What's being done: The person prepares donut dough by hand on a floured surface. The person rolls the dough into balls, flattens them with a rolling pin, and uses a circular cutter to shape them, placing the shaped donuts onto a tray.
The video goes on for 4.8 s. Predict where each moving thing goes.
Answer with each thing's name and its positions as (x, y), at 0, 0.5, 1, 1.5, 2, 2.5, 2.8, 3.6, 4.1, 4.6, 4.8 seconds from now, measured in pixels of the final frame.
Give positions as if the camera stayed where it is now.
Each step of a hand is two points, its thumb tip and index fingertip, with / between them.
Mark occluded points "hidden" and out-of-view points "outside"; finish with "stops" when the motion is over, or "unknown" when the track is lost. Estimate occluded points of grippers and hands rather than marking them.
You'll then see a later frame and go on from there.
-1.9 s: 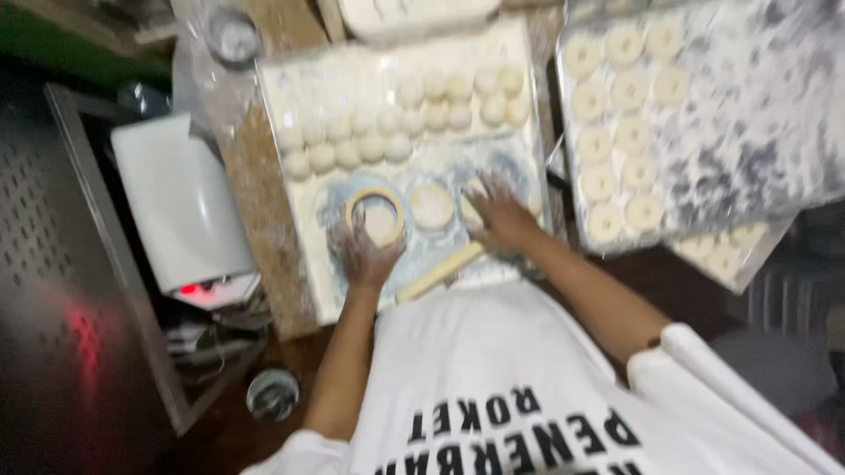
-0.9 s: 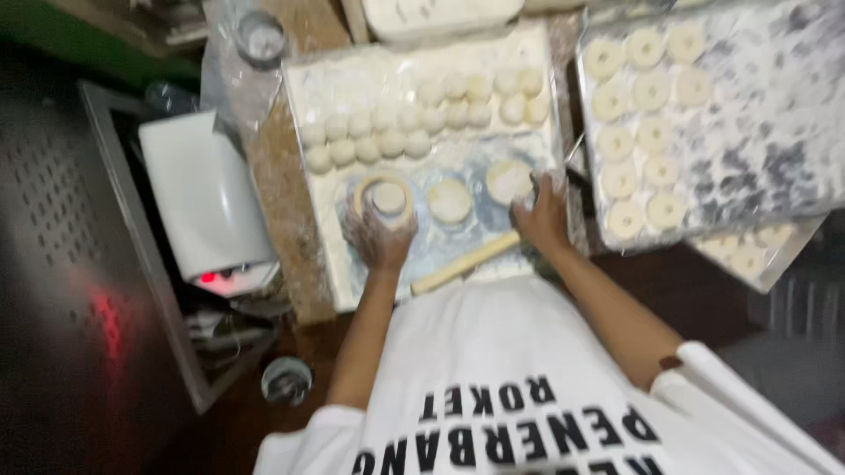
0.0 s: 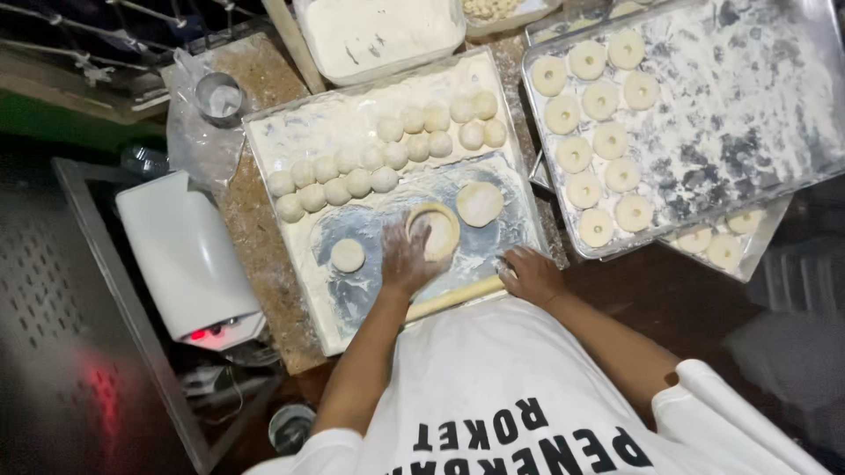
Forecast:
wooden ring cutter: (432, 231) (419, 243) (409, 226) (416, 215) (427, 218) (430, 254) (409, 238) (416, 234) (490, 205) (487, 207) (466, 205)
dough donut 2: (434, 235) (429, 245) (414, 224) (426, 216) (450, 217) (461, 249) (440, 226) (444, 223) (418, 200) stops
dough donut 3: (479, 203) (479, 203) (479, 203) (479, 203) (479, 203) (479, 203) (479, 203) (479, 203) (525, 196) (519, 191) (491, 187)
left hand: (448, 251)/(421, 217) (444, 253)/(405, 224) (448, 258)/(412, 223) (451, 239)/(413, 201) (454, 245)/(417, 209) (448, 265)/(413, 224) (444, 254)/(405, 220) (440, 253)/(399, 217) (501, 243)/(483, 201) (500, 246)/(483, 197) (488, 244)/(468, 194)
right hand: (507, 269)/(510, 259) (506, 280)/(511, 267) (502, 274)/(509, 266) (507, 258)/(512, 246) (501, 268)/(509, 258) (501, 290)/(505, 273) (501, 276)/(509, 270) (505, 270)/(513, 265) (505, 265)/(513, 262) (503, 274)/(506, 260) (500, 282)/(503, 266)

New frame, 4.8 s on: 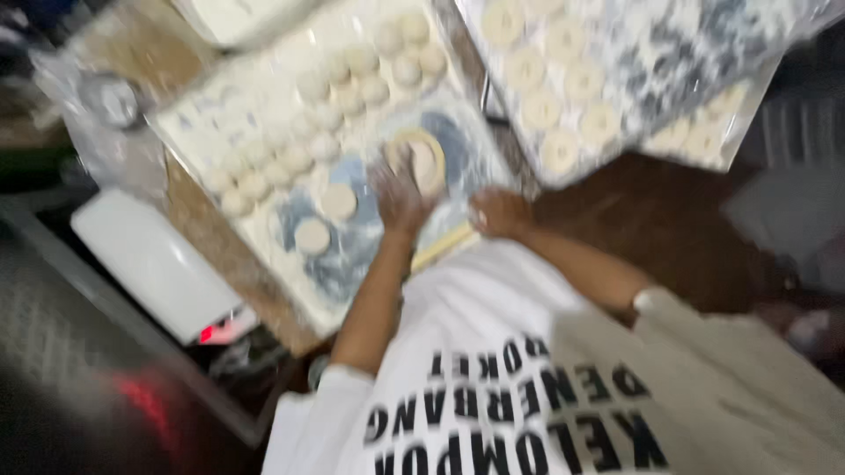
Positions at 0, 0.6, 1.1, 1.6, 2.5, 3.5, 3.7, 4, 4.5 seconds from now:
wooden ring cutter: (416, 162) (419, 173) (411, 150) (432, 169) (451, 195) (456, 178) (449, 164) (440, 186) (413, 198)
dough donut 3: (421, 164) (419, 173) (408, 150) (437, 178) (457, 198) (463, 190) (455, 175) (441, 183) (427, 192)
left hand: (448, 197)/(415, 151) (450, 178)/(408, 139) (455, 191)/(428, 142) (465, 188)/(433, 147) (462, 197)/(435, 152) (474, 202)/(446, 159) (468, 197)/(442, 156) (458, 189)/(422, 146) (461, 190)/(432, 151)

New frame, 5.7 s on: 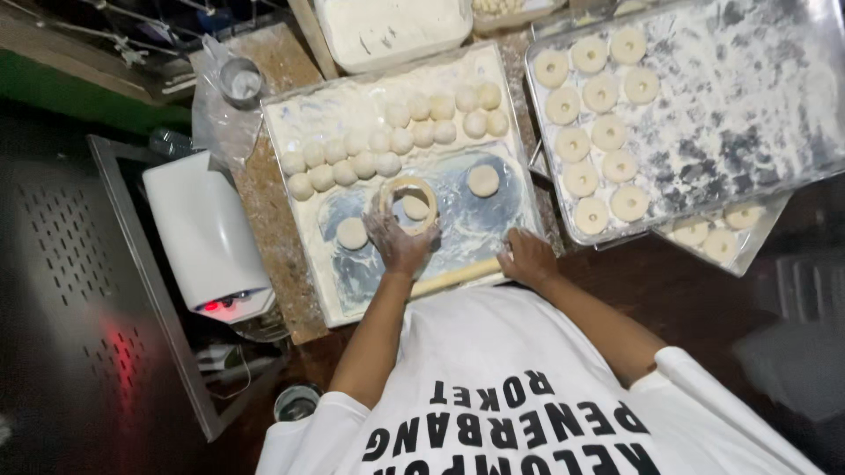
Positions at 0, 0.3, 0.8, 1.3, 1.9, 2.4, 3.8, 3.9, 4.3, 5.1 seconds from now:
wooden ring cutter: (408, 206) (342, 261) (343, 277) (354, 282) (353, 290) stops
small metal hole cutter: hidden hidden hidden hidden (419, 258) (364, 246) (376, 227) (394, 217) (402, 206) (405, 207)
left hand: (435, 227)/(386, 200) (378, 264)/(316, 256) (372, 291)/(322, 270) (375, 289)/(353, 287) (412, 245)/(421, 239) (359, 235)/(369, 233) (381, 221)/(390, 222) (398, 209)/(406, 210) (405, 202)/(410, 203) (407, 200)/(415, 203)
right hand: (499, 254)/(509, 245) (481, 250)/(484, 245) (443, 285)/(441, 289) (439, 268)/(437, 274) (423, 237)/(415, 235) (421, 250)/(424, 242) (472, 255)/(478, 252) stops

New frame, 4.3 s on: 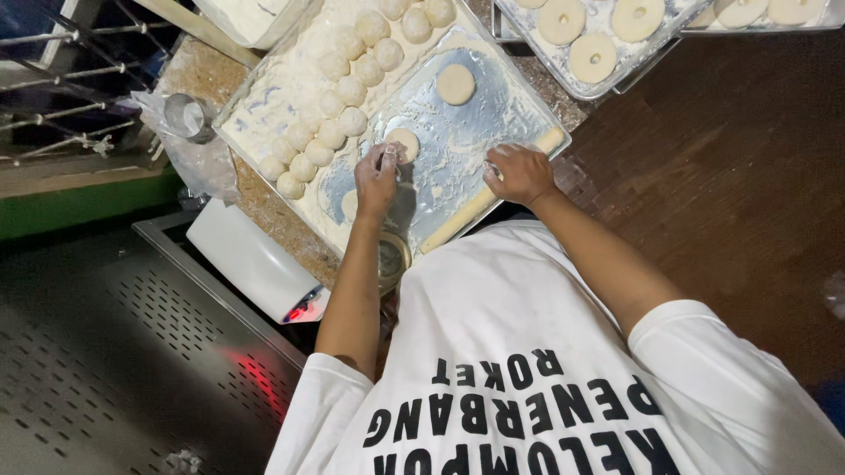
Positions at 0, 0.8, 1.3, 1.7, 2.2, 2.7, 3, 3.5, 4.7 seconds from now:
dough donut 2: (403, 145) (403, 145) (403, 145) (403, 145) (403, 145) (408, 144) (411, 153) (389, 179) (477, 96)
dough donut 3: (456, 83) (456, 83) (456, 83) (456, 83) (446, 93) (453, 112) (473, 72) (450, 103) outside
small metal hole cutter: (391, 154) (391, 156) (444, 90) (446, 82) (431, 176) hidden hidden hidden hidden
left hand: (390, 149)/(398, 148) (389, 147)/(400, 146) (448, 81)/(456, 82) (458, 74)/(462, 80) (442, 156)/(446, 151) (408, 137)/(401, 122) (418, 161)/(402, 147) (391, 175)/(379, 173) (468, 90)/(469, 83)
right hand: (485, 168)/(495, 166) (486, 168)/(495, 166) (485, 170)/(488, 163) (484, 163)/(488, 156) (449, 95)/(455, 71) (460, 109)/(450, 91) (481, 72)/(465, 48) (462, 80)/(437, 84) outside

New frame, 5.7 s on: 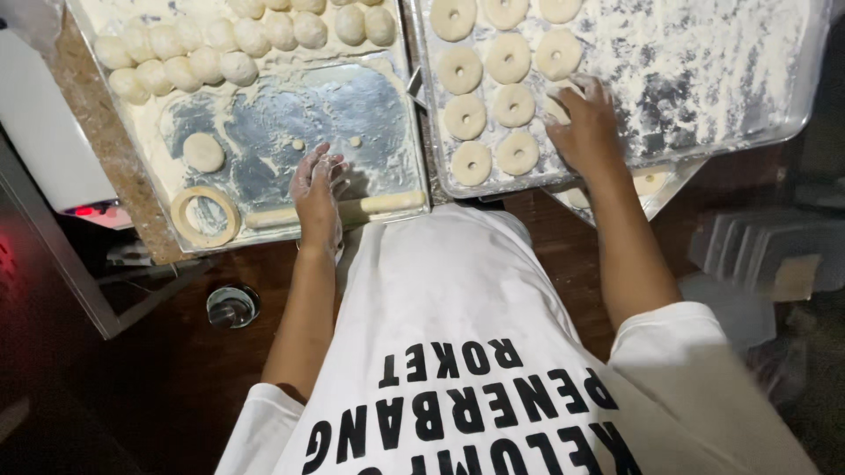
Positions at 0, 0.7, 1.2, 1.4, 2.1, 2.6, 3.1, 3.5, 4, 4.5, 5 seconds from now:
dough donut 1: (203, 153) (203, 153) (203, 153) (198, 151) (242, 148) (201, 147) (208, 164) (201, 152) (380, 146) (569, 155) (572, 171)
tiny dough piece 1: (297, 144) (297, 144) (297, 144) (297, 144) (297, 144) (301, 142) (274, 63) hidden hidden hidden hidden
tiny dough piece 2: (355, 141) (355, 141) (355, 141) (355, 141) (331, 139) (314, 137) (290, 61) hidden hidden hidden hidden
left hand: (324, 162)/(326, 147) (184, 159)/(160, 140) (195, 159)/(176, 134) (204, 162)/(190, 135) (250, 150)/(243, 121) (172, 139)/(200, 125) (182, 152)/(200, 142) (178, 147)/(203, 135) (348, 149)/(356, 111) (522, 144)/(538, 114) (565, 123)/(583, 112)
right hand: (548, 123)/(553, 96) (546, 97)/(571, 62) (559, 89)/(562, 48) (513, 89)/(532, 52) (313, 167)/(306, 139) (303, 148)/(303, 139) (284, 81)/(279, 66) outside (418, 112)/(393, 105) (555, 162)/(587, 137) (556, 171)/(576, 141)

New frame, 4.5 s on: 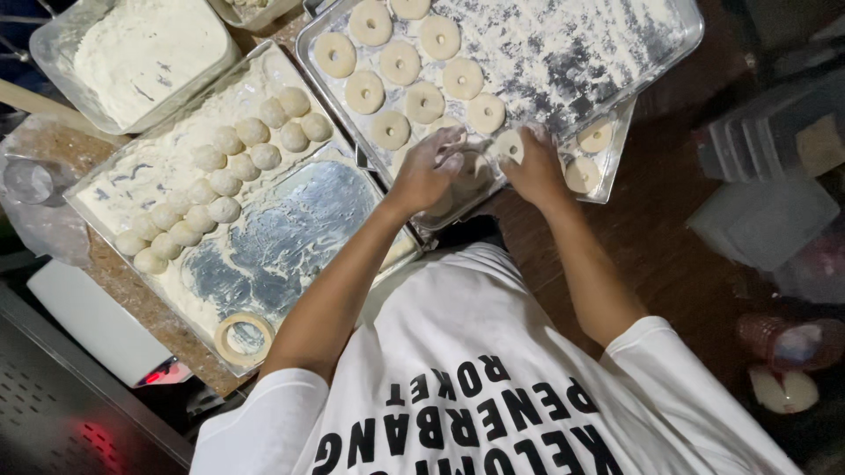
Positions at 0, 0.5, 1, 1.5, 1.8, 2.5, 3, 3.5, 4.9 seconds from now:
dough donut 1: (508, 149) (515, 162) (501, 156) (480, 157) stops
dough ball 1: (210, 157) (210, 157) (210, 157) (210, 157) (210, 157) (196, 164) (167, 87) (188, 91) (227, 140)
dough ball 2: (228, 141) (228, 141) (228, 141) (228, 141) (228, 141) (212, 143) (211, 62) (204, 73) (300, 222)
dough ball 3: (252, 132) (252, 132) (252, 132) (252, 132) (252, 132) hidden hidden hidden (342, 202)
left hand: (460, 161)/(462, 131) (491, 127)/(502, 110) (466, 103)/(473, 82) (392, 147)/(383, 124) (261, 230)/(243, 217) (212, 167)/(195, 158) (166, 87)/(167, 97) (194, 104)/(185, 83) (239, 146)/(210, 125)
right hand: (501, 160)/(517, 127) (503, 167)/(507, 136) (485, 146)/(483, 112) (476, 133)/(478, 98) (376, 163)/(364, 140) (219, 166)/(212, 138) (209, 69)/(216, 56) (205, 90)/(197, 67) (339, 226)/(340, 197)

